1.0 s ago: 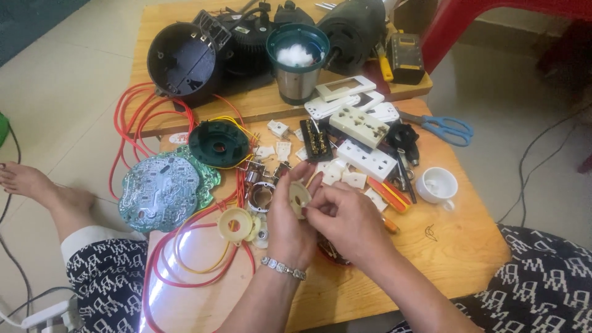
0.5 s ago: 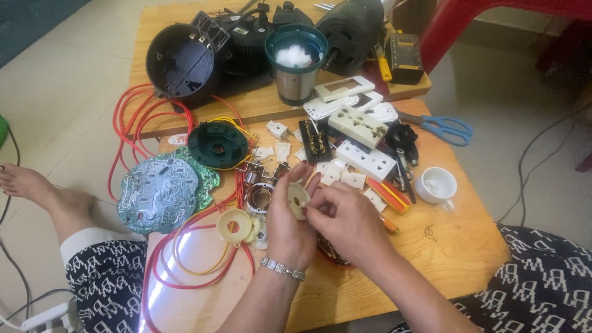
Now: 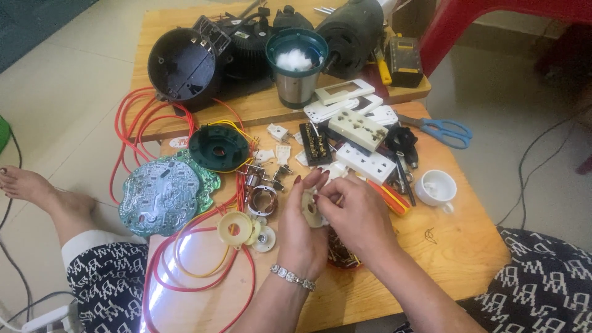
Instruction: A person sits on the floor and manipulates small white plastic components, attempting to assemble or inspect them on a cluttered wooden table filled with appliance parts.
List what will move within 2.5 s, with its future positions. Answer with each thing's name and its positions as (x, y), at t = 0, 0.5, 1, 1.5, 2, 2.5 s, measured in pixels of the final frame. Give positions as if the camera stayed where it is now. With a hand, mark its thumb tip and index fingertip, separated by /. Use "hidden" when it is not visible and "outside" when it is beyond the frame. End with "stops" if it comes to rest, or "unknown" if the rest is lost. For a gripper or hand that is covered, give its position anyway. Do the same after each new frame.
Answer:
round cream plastic cap with center hole: (313, 208) (316, 209) (317, 210) (303, 202) (321, 193) (310, 196)
left hand: (296, 180)/(319, 171) (302, 180)/(324, 171) (290, 173)/(307, 165) (285, 175)/(298, 167) (303, 176)/(312, 182) (276, 167)/(324, 165)
right hand: (319, 202)/(324, 203) (319, 197)/(322, 199) (326, 194)/(331, 193) (334, 191)/(335, 188) (336, 189)/(335, 179) (340, 184)/(330, 175)

